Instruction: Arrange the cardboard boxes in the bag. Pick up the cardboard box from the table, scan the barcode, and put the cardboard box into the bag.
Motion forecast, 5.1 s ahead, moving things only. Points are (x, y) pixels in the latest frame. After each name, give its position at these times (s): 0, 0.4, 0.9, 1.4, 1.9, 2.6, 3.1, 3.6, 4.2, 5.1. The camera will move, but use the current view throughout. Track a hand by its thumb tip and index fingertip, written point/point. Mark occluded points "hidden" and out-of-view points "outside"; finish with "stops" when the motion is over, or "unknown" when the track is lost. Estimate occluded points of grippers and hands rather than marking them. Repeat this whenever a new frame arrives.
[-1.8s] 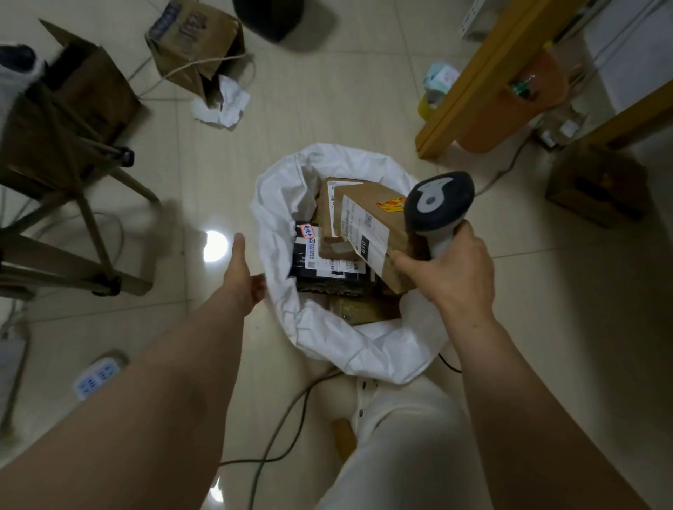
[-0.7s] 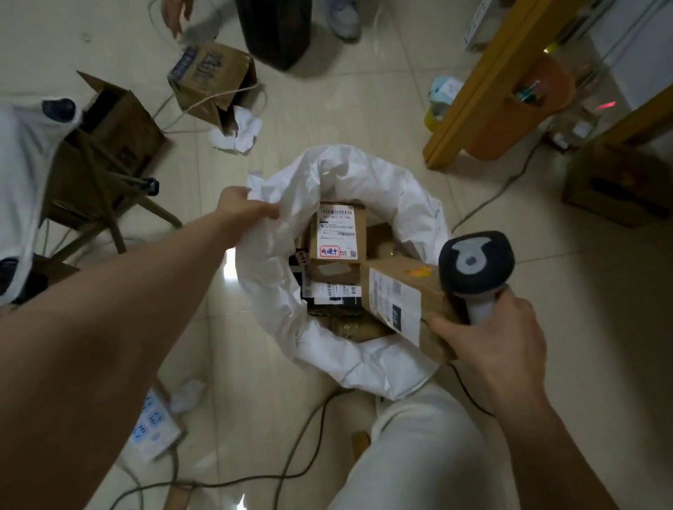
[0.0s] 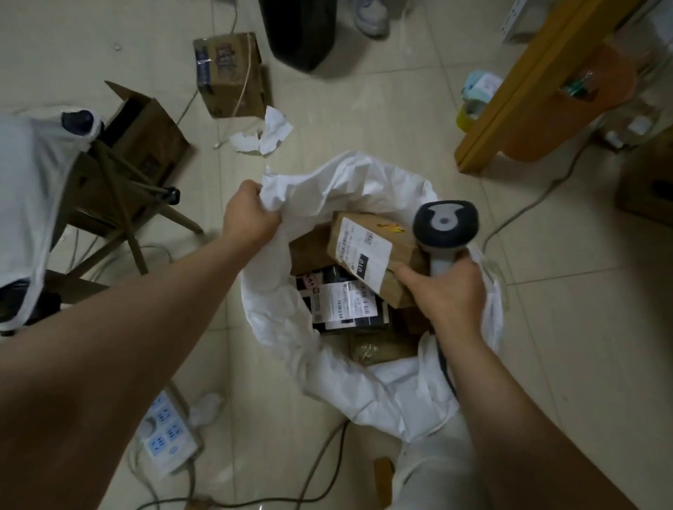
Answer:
gray and black barcode scanner: (445, 236) (396, 235) (360, 231) (477, 266) hidden hidden hidden hidden hidden hidden
white woven bag: (365, 292) (358, 271) (365, 267) hidden hidden hidden hidden hidden hidden hidden
cardboard box with yellow sticker: (376, 256) (343, 256) (321, 245) (359, 243) hidden hidden hidden hidden hidden hidden
left hand: (275, 210)/(263, 196) (257, 197)/(248, 198) (270, 226)/(239, 199) (353, 260)/(326, 204) unknown
right hand: (391, 263)/(433, 254) (358, 261)/(398, 247) (338, 253)/(358, 251) (444, 280)/(455, 286) unknown

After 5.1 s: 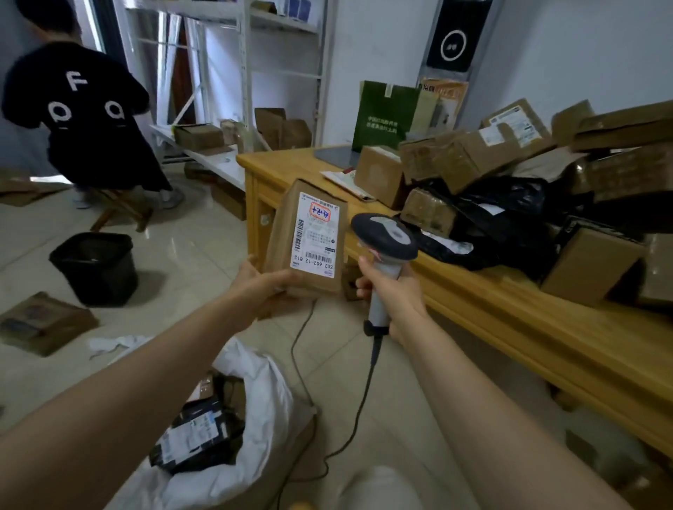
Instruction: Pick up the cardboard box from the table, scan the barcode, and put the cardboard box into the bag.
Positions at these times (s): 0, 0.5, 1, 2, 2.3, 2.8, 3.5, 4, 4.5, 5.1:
gray and black barcode scanner: (386, 250) (317, 297) (314, 305) (302, 350) (329, 348) (592, 369) outside outside outside outside
cardboard box with red-stamped white label: (308, 238) (250, 290) (245, 304) (189, 413) (201, 385) hidden hidden hidden hidden hidden
cardboard box marked 4-2-8: outside outside outside outside outside outside outside outside outside (651, 304)
left hand: (306, 279)/(270, 260) (230, 277)/(210, 268) (231, 284)/(198, 271) (170, 396)/(169, 409) (238, 391)/(232, 400) (502, 349)/(499, 303) outside outside outside (661, 350)/(590, 298)
right hand: (358, 260)/(364, 266) (304, 330)/(311, 328) (297, 337)/(304, 340) (278, 372)/(286, 374) (305, 368)/(312, 372) (542, 354)/(541, 370) outside outside outside outside

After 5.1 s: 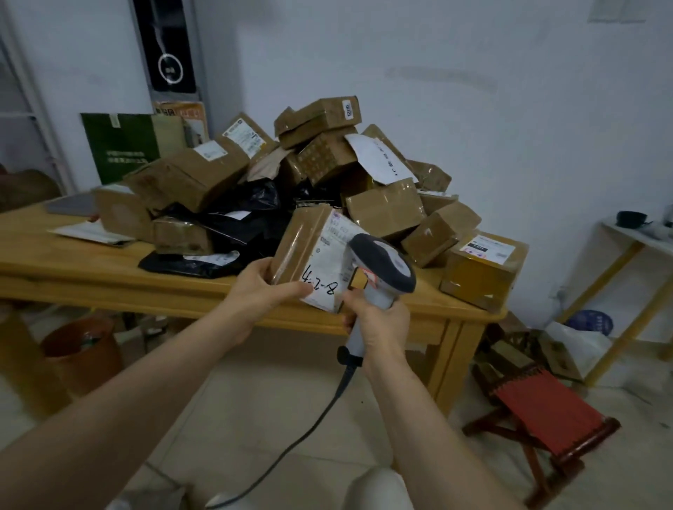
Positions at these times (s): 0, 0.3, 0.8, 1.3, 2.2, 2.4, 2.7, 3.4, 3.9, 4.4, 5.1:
gray and black barcode scanner: (381, 276) (340, 287) (327, 282) (316, 281) (112, 433) (113, 437) (129, 425) (435, 302) (580, 319) (575, 337) (479, 323)
cardboard box marked 4-2-8: (318, 258) (264, 260) (251, 263) (242, 264) outside outside outside hidden hidden hidden hidden
yellow-taped cardboard box: (484, 269) (484, 269) (484, 269) (484, 269) (484, 269) (484, 269) (484, 269) (484, 269) (484, 264) (481, 284) (405, 296)
left hand: (320, 290)/(294, 267) (277, 291)/(247, 272) (266, 290)/(231, 270) (254, 292)/(219, 274) outside outside outside (378, 293)/(367, 258) (533, 285)/(452, 239) (496, 310)/(441, 247) (391, 315)/(382, 304)
right hand: (341, 293)/(354, 292) (304, 307)/(314, 314) (291, 305)/(302, 312) (280, 302)/(291, 308) (81, 470)/(91, 469) (83, 475)/(96, 473) (100, 461)/(111, 460) (394, 307)/(403, 313) (527, 312)/(535, 319) (531, 326)/(531, 332) (440, 328)/(454, 318)

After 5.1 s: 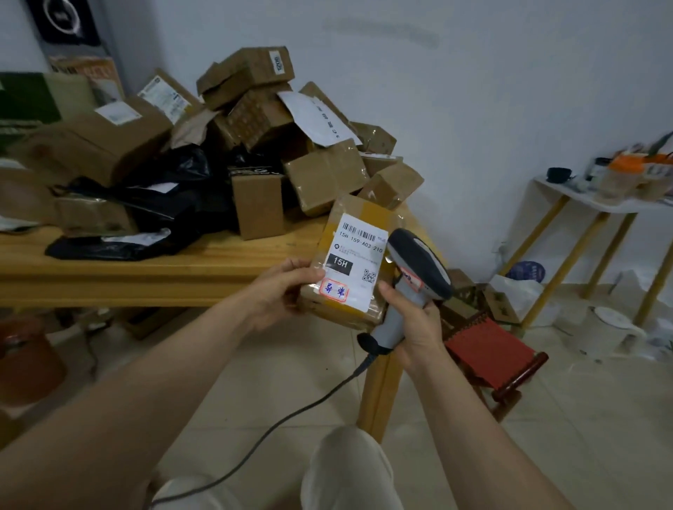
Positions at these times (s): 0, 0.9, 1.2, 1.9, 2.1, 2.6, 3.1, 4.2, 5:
gray and black barcode scanner: (415, 279) (241, 252) (216, 252) (73, 355) (20, 415) (15, 489) outside (64, 423) (135, 341)
yellow-taped cardboard box: (352, 261) (113, 244) (84, 251) outside outside outside outside (43, 494) hidden
left hand: (330, 280)/(323, 269) (147, 271)/(129, 250) (141, 273)/(121, 260) outside outside outside outside outside/(71, 505) (61, 389)/(71, 355)
right hand: (379, 287)/(393, 277) (199, 282)/(218, 286) (175, 283)/(192, 289) (28, 409)/(48, 397) outside outside outside (35, 465)/(54, 444) (102, 370)/(107, 376)

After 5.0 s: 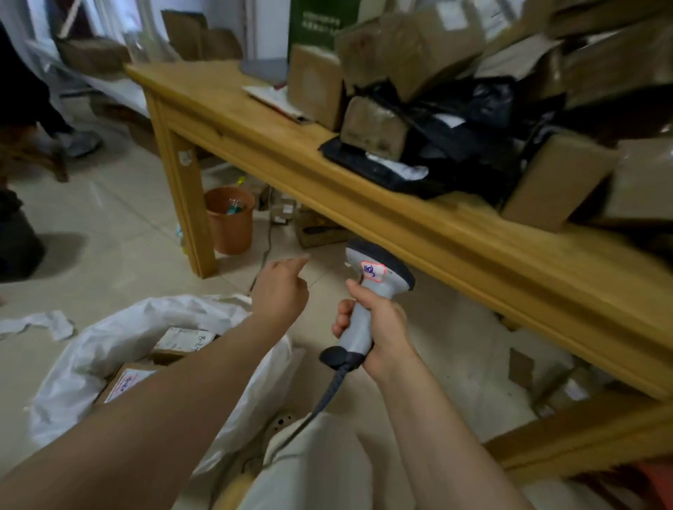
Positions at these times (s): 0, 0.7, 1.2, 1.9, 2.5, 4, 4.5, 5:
gray and black barcode scanner: (377, 278) outside outside outside (584, 267) (324, 300) (288, 301) (323, 287)
small cardboard box with black printed tape: (557, 181) (577, 175) (590, 183) (610, 268) (489, 195) (177, 339) (216, 352) (229, 343)
left hand: (291, 280)/(304, 253) (571, 167)/(566, 102) (573, 193)/(583, 118) (578, 279)/(548, 249) (491, 126)/(442, 126) (174, 308)/(154, 326) (199, 338)/(184, 355) (221, 329)/(203, 326)
right hand: (341, 289)/(342, 297) (616, 218)/(622, 214) (642, 246)/(649, 240) (628, 292)/(634, 299) (527, 296)/(542, 298) (295, 340)/(303, 336) (264, 330)/(273, 332) (296, 312)/(300, 311)

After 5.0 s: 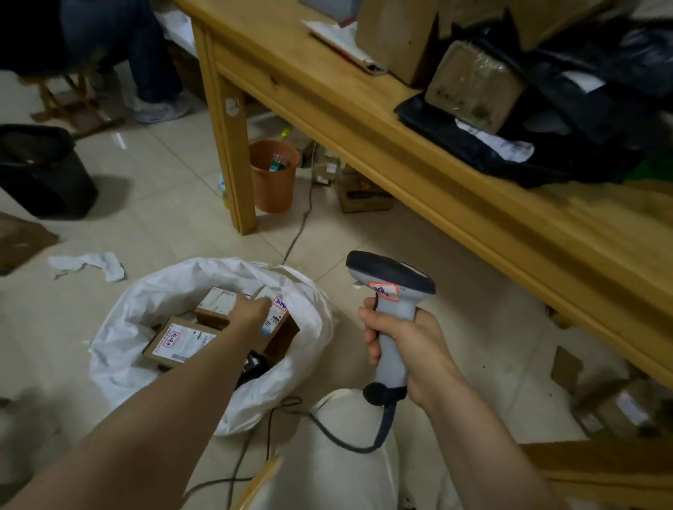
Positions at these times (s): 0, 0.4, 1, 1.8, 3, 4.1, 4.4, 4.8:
gray and black barcode scanner: (392, 288) (630, 229) outside outside outside outside outside outside
small cardboard box with black printed tape: (273, 321) (270, 335) stops
long cardboard box with small white labels: outside outside outside outside outside outside outside (658, 135)
left hand: (265, 303)/(246, 296) (453, 147)/(430, 106) (573, 32)/outside (570, 291)/outside outside (569, 218)/(652, 54) (566, 213)/(650, 42) (552, 204)/(620, 31)
right hand: (358, 314)/(362, 312) (547, 239)/(551, 244) outside/(672, 166) outside outside outside outside outside

